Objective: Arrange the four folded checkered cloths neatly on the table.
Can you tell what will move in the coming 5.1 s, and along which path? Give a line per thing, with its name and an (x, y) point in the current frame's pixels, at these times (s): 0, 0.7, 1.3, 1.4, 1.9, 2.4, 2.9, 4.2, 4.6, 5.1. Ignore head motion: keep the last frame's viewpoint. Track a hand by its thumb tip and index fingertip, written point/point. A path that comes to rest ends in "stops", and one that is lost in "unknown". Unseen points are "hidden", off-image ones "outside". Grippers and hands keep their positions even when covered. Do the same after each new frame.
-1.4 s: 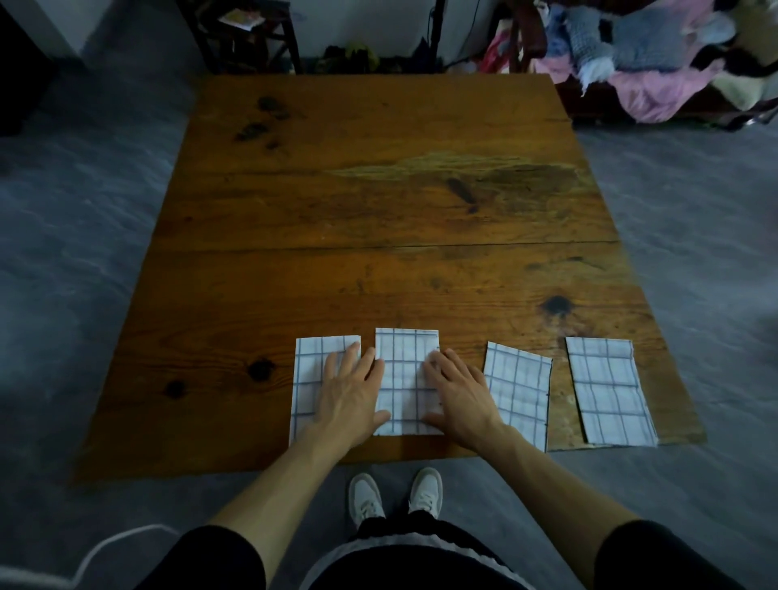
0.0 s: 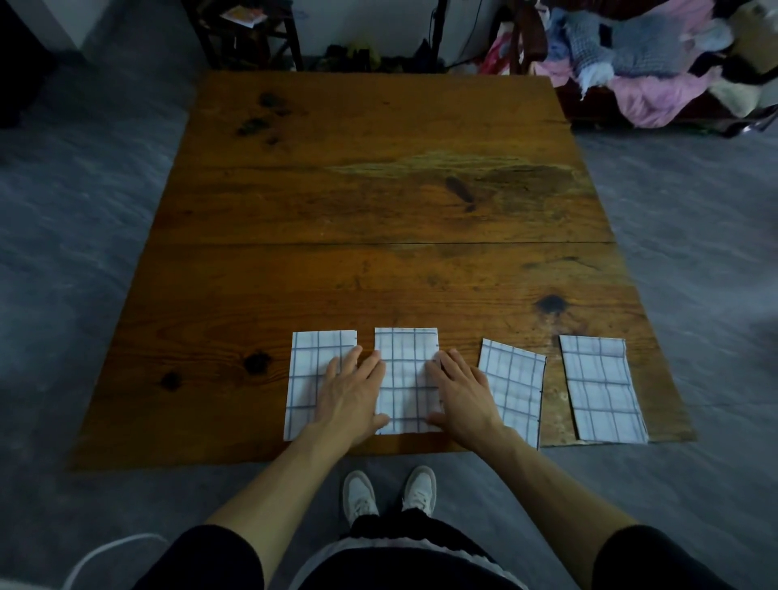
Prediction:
folded white checkered cloth: (509, 391) (509, 391) (504, 400) (508, 400) (506, 403) (501, 397) (501, 389) (487, 376) stops
left hand: (392, 411)/(385, 354) (406, 379)/(400, 339) (485, 408)/(480, 366) (491, 410)/(487, 365) (491, 407)/(497, 356) (484, 413)/(492, 360) (482, 398)/(485, 346) (477, 406)/(468, 361) (474, 401)/(470, 354) (482, 403)/(476, 356)
right hand: (426, 413)/(426, 358) (458, 403)/(474, 354) (521, 418)/(531, 378) (527, 423)/(531, 381) (531, 427)/(538, 382) (527, 423)/(530, 374) (521, 419)/(527, 362) (502, 415)/(511, 346) (509, 413)/(517, 345) (502, 406)/(507, 353)

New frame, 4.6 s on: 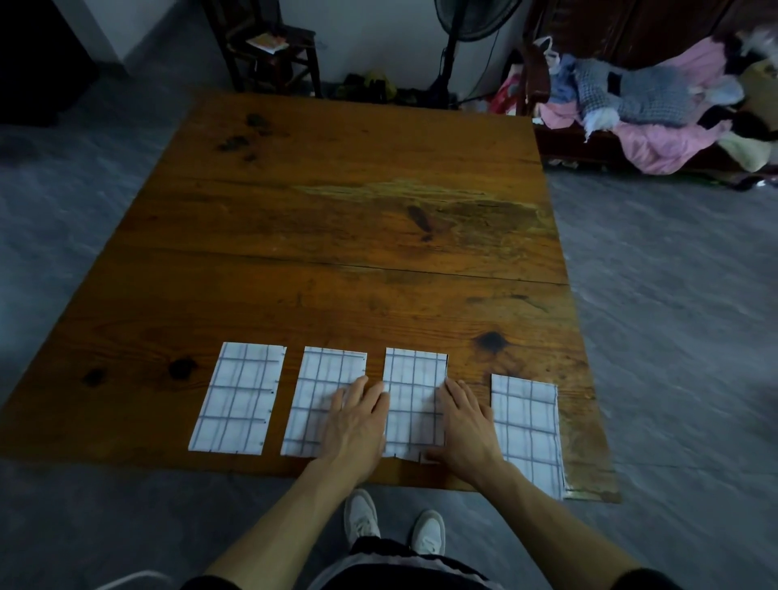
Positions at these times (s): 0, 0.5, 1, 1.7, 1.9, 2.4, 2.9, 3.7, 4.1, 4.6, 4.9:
folded white checkered cloth: (528, 434) (528, 434) (528, 434) (526, 434) (525, 432) (513, 414) (513, 408) (508, 408) (509, 404) (509, 411) (504, 410)
left hand: (385, 431)/(389, 382) (393, 434)/(395, 384) (410, 428)/(414, 383) (520, 468)/(515, 417) (514, 470)/(509, 416) (501, 444)/(495, 396) (514, 431)/(495, 383) (490, 439)/(483, 398) (503, 448)/(485, 396) (511, 456)/(480, 435) (516, 456)/(489, 446)
right hand: (422, 448)/(442, 378) (416, 440)/(431, 386) (467, 429)/(482, 384) (551, 483)/(551, 412) (549, 480)/(547, 410) (534, 451)/(532, 388) (526, 426)/(527, 373) (512, 427)/(504, 358) (521, 413)/(502, 366) (527, 388)/(496, 353) (525, 383)/(495, 361)

